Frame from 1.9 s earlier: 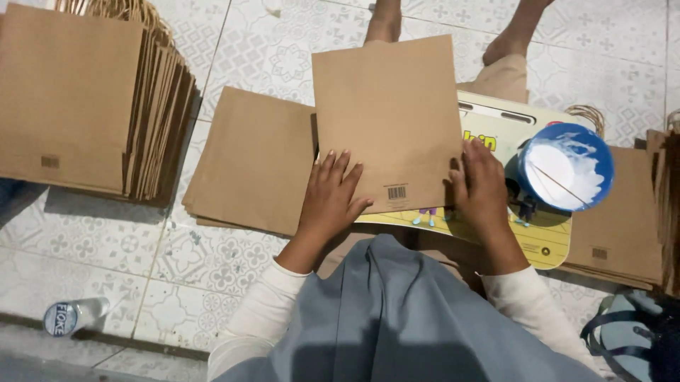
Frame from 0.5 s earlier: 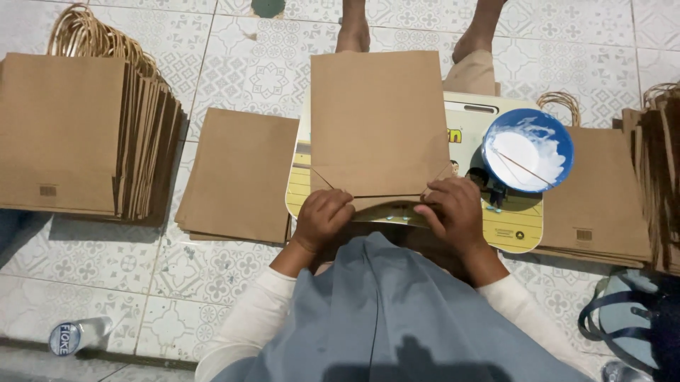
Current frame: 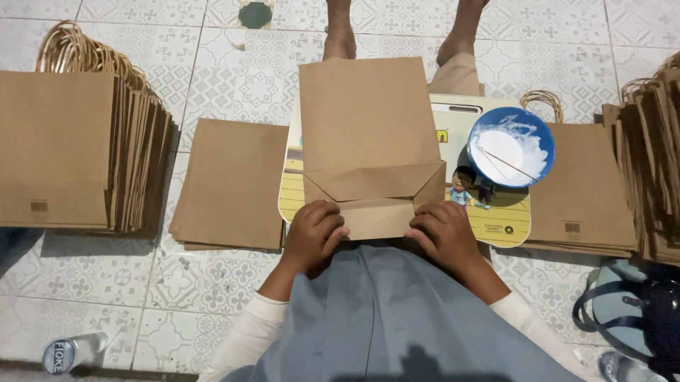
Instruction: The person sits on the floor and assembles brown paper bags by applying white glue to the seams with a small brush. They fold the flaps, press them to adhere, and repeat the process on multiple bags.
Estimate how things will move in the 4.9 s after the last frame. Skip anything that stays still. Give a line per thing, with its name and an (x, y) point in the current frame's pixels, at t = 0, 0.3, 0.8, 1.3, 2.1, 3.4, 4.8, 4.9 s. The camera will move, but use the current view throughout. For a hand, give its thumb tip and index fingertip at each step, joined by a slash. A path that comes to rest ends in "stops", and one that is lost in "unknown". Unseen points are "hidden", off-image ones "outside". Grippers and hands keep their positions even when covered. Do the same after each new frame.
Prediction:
small glue brush: (508, 163) (508, 163) (508, 163) (508, 163) (508, 163) (505, 166) (495, 156) (494, 156)
left hand: (349, 229)/(341, 220) (327, 208)/(328, 196) (329, 199)/(331, 150) (354, 177)/(332, 149) (363, 210)/(347, 174) (378, 223)/(365, 179) stops
right hand: (406, 231)/(413, 224) (407, 228)/(413, 222) (405, 227)/(412, 222) (406, 227)/(413, 222) (378, 194)/(393, 159) (515, 173)/(522, 164) (505, 164)/(502, 158) (503, 167)/(499, 158)

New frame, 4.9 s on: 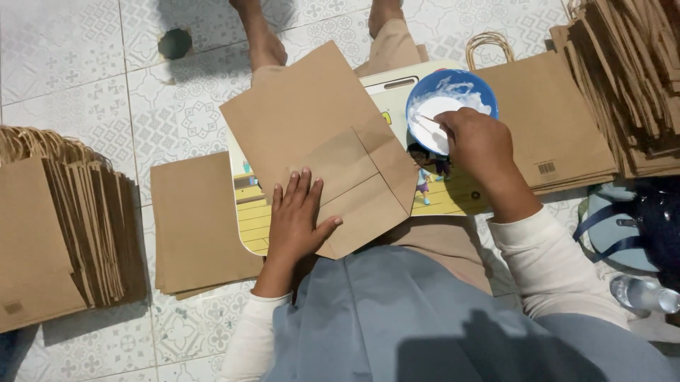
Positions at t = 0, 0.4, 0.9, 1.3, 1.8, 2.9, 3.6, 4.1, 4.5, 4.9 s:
brown paper bag: (322, 151) (321, 152) (321, 152) (320, 151) (321, 150) (317, 135) (309, 139) stops
small glue brush: (433, 121) (435, 121) (436, 149) (437, 148) (437, 147) (361, 170) (306, 171) (302, 178) (295, 191) (298, 183)
left hand: (342, 220)/(319, 181) (342, 220)/(320, 181) (342, 219)/(320, 181) (342, 220)/(319, 182) (342, 219)/(319, 181) (281, 198)/(250, 163) (275, 191)/(252, 164) (276, 191)/(252, 163) (270, 190)/(252, 163) (270, 191)/(252, 164)
right hand: (446, 129)/(441, 121) (452, 135)/(449, 123) (452, 160)/(448, 155) (448, 157)/(446, 151) (452, 156)/(448, 151) (377, 177)/(374, 171) (325, 171)/(325, 164) (318, 178)/(319, 171) (306, 195)/(307, 186) (312, 187)/(312, 178)

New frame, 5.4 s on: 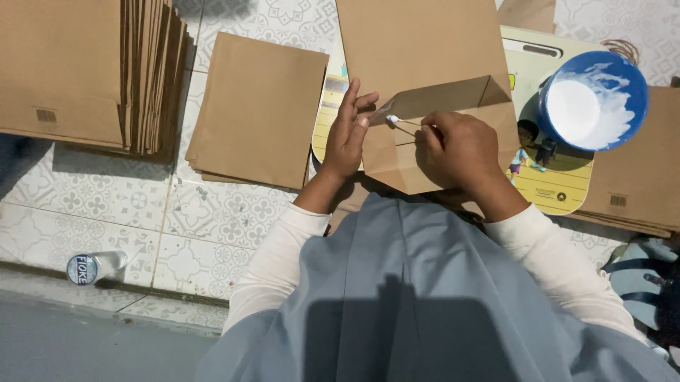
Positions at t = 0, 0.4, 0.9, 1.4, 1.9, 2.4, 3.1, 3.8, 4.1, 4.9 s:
brown paper bag: (427, 77) (426, 75) (426, 75) (426, 76) (426, 76) (427, 76) (424, 83) (439, 78) (438, 71) (403, 92)
small glue brush: (410, 123) (404, 125) (410, 110) (412, 109) (395, 120) (405, 120) (461, 130) (496, 169) (506, 134) (495, 152)
left hand: (362, 120)/(355, 80) (361, 121)/(355, 80) (362, 121)/(353, 80) (363, 122)/(355, 81) (361, 121)/(353, 83) (364, 122)/(356, 81) (365, 126)/(355, 84) (385, 120)/(361, 72) (455, 138)/(453, 111) (399, 172)/(422, 124)
right hand: (429, 130)/(429, 123) (421, 134)/(421, 127) (428, 120)/(432, 112) (430, 119)/(434, 109) (415, 129)/(416, 122) (421, 130)/(422, 124) (479, 144)/(479, 137) (506, 176)/(503, 170) (520, 148)/(517, 141) (512, 163)/(509, 154)

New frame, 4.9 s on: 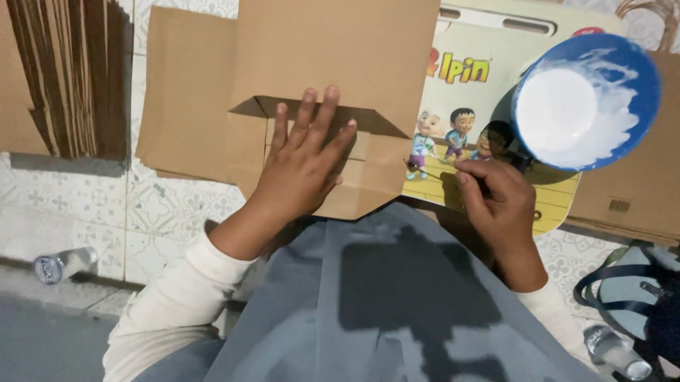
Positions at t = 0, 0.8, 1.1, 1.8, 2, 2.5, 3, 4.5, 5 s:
brown paper bag: (329, 85) (328, 94) (326, 96) (328, 97) (327, 97) (328, 97) (328, 97) (324, 96) (337, 72)
small glue brush: (442, 160) (398, 114) (406, 124) (394, 138) (404, 137) (409, 139) (412, 138) (566, 125) (586, 110)
left hand: (334, 181)/(354, 127) (333, 180)/(352, 125) (333, 178)/(351, 123) (334, 178)/(351, 121) (334, 179)/(350, 122) (334, 180)/(352, 124) (334, 179)/(351, 123) (339, 172)/(348, 125) (357, 143)/(361, 86)
right hand: (462, 174)/(457, 164) (424, 130)/(423, 122) (434, 142)/(429, 134) (422, 154)/(417, 148) (432, 156)/(426, 146) (435, 154)/(426, 146) (439, 155)/(435, 146) (584, 153)/(587, 147) (604, 140)/(605, 135)

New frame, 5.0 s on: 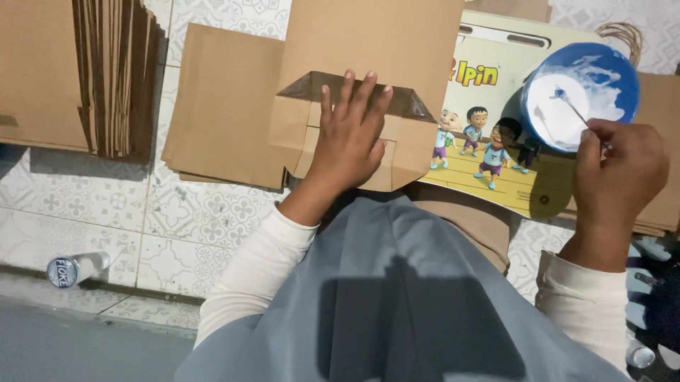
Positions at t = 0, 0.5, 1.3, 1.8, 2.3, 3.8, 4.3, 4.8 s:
brown paper bag: (367, 76) (368, 82) (373, 81) (371, 81) (368, 80) (362, 98) (358, 93) (353, 94)
small glue brush: (576, 110) (585, 107) (600, 106) (596, 114) (611, 119) (587, 104) stops
left hand: (380, 140)/(388, 87) (375, 183)/(383, 144) (418, 150)/(413, 118) (404, 147)/(426, 127) (361, 132)/(359, 91) (458, 151)/(442, 92) (456, 136)/(452, 85) (450, 136)/(445, 85)
right hand: (593, 134)/(593, 130) (602, 132)/(605, 125) (614, 132)/(616, 124) (606, 144)/(609, 133) (621, 148)/(628, 135) (613, 126)/(614, 115) stops

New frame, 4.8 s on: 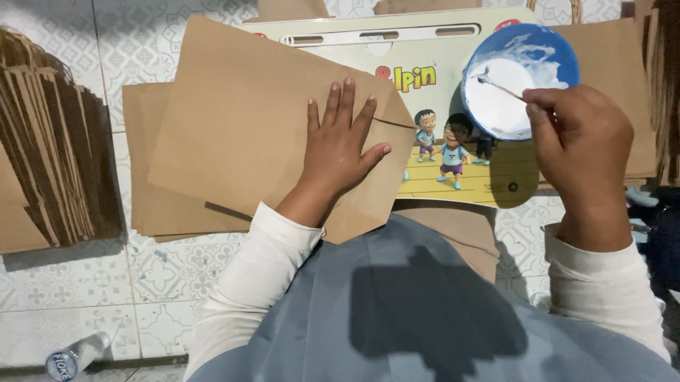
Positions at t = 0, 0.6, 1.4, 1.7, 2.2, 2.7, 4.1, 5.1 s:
small glue brush: (505, 90) (413, 121) (414, 115) (406, 100) (398, 122) (406, 100) (417, 122) (506, 115)
left hand: (389, 145)/(371, 97) (386, 146)/(367, 99) (386, 145)/(363, 97) (385, 145)/(362, 97) (387, 146)/(363, 100) (389, 145)/(365, 99) (385, 146)/(362, 99) (381, 118)/(351, 74)
right hand: (537, 106)/(532, 95) (444, 129)/(438, 121) (442, 121)/(437, 115) (432, 107)/(425, 101) (416, 132)/(416, 123) (424, 106)/(423, 98) (448, 132)/(441, 124) (551, 136)/(545, 125)

